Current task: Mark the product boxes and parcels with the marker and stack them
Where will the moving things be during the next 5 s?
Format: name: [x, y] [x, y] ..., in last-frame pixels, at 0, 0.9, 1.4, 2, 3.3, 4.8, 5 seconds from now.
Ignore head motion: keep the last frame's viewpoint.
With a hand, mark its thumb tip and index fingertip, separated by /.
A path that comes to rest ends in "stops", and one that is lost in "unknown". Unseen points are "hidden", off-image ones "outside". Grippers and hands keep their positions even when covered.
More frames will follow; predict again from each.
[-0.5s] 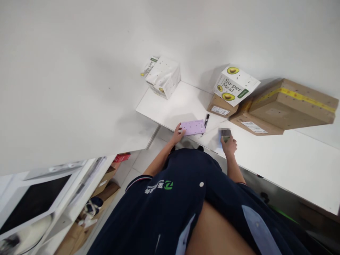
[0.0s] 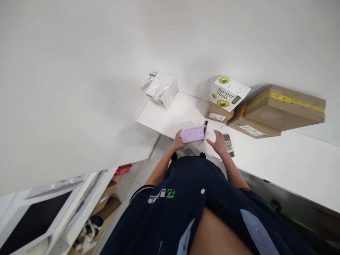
small purple box: [192, 135] [196, 104] stops
square white avocado box: [162, 90] [162, 90] [162, 90] [163, 89] [183, 129] [183, 128] [182, 122]
right hand: [208, 140]/[213, 131] [192, 110]/[202, 103] unknown

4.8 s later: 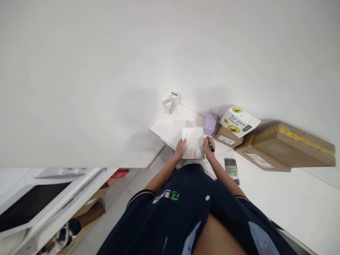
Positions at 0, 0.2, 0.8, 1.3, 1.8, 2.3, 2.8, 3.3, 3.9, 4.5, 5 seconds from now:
black marker: hidden [217, 143] [211, 150] [211, 145] [217, 150] [215, 152] [215, 156] [203, 146] [204, 145] [203, 145] [201, 145]

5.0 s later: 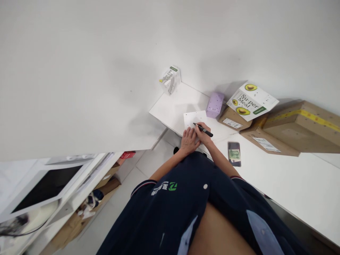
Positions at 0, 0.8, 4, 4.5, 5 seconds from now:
smartphone: [234, 154] [234, 154] [193, 132] [200, 132] [233, 145]
black marker: [203, 130] [220, 135] [212, 135] stops
right hand: [196, 126]/[195, 125] [220, 131]/[219, 126] [201, 126]/[186, 128] [209, 127]/[195, 127] [230, 141]/[238, 140]

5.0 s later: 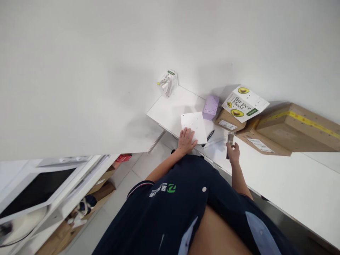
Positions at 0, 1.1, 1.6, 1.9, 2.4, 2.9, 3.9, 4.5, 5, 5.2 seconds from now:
smartphone: [229, 146] [230, 154] stops
square white avocado box: [193, 128] [182, 107] [197, 98] [202, 100] stops
slim white avocado box: [168, 83] [168, 83] [168, 83] [168, 83] [167, 83] [168, 87] [183, 129] [184, 135] stops
left hand: [196, 140]/[194, 132] [182, 123]/[179, 111] [194, 113]/[193, 101] [192, 112]/[197, 102] [167, 93]/[162, 86] [171, 98]/[165, 91] [182, 140]/[180, 130] [192, 140]/[193, 131] [183, 143]/[178, 130] [184, 143]/[175, 129]
right hand: [227, 143]/[234, 142] [212, 147]/[213, 144] [217, 158]/[219, 156] [212, 154]/[212, 152] [212, 166]/[212, 165] [212, 167]/[211, 165] [205, 142]/[207, 137] [202, 135]/[202, 133] [194, 130]/[192, 128] [195, 130]/[192, 128]

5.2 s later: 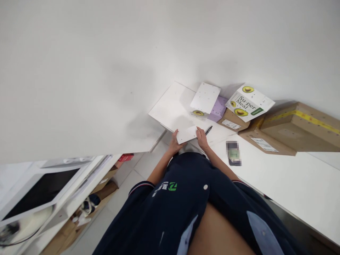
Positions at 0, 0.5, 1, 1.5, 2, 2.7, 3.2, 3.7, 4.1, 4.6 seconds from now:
black marker: [208, 131] [208, 131] [208, 131] [207, 137] [239, 141] [207, 135] [206, 134] [206, 134] [209, 133] [218, 138]
slim white avocado box: [187, 135] [188, 130] [188, 131] [186, 131] [195, 133] [194, 133] [194, 133] [194, 133] [195, 133] [198, 132]
left hand: [187, 143]/[177, 128] [189, 137]/[183, 121] [185, 139]/[179, 124] [182, 140]/[174, 126] [188, 140]/[186, 127] [191, 137]/[194, 132] stops
right hand: [197, 129]/[195, 127] [200, 130]/[201, 127] [206, 137]/[207, 132] [207, 140]/[203, 136] [236, 134]/[232, 136] [201, 128]/[201, 130] [199, 131]/[199, 131] [199, 131]/[199, 132] [200, 129]/[201, 131] [218, 139]/[218, 132]

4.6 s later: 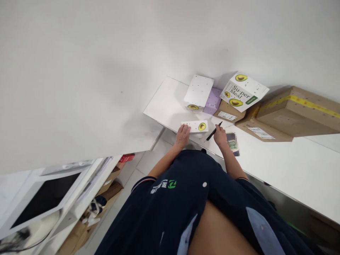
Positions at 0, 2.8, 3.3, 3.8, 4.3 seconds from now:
smartphone: [232, 145] [191, 133] [190, 134] [196, 133] [236, 146]
slim white avocado box: [194, 127] hidden hidden [205, 127] [194, 127]
right hand: [216, 132]/[215, 125] [198, 127]/[189, 130] [196, 128]/[187, 131] [203, 130]/[192, 131] [231, 146]/[242, 145]

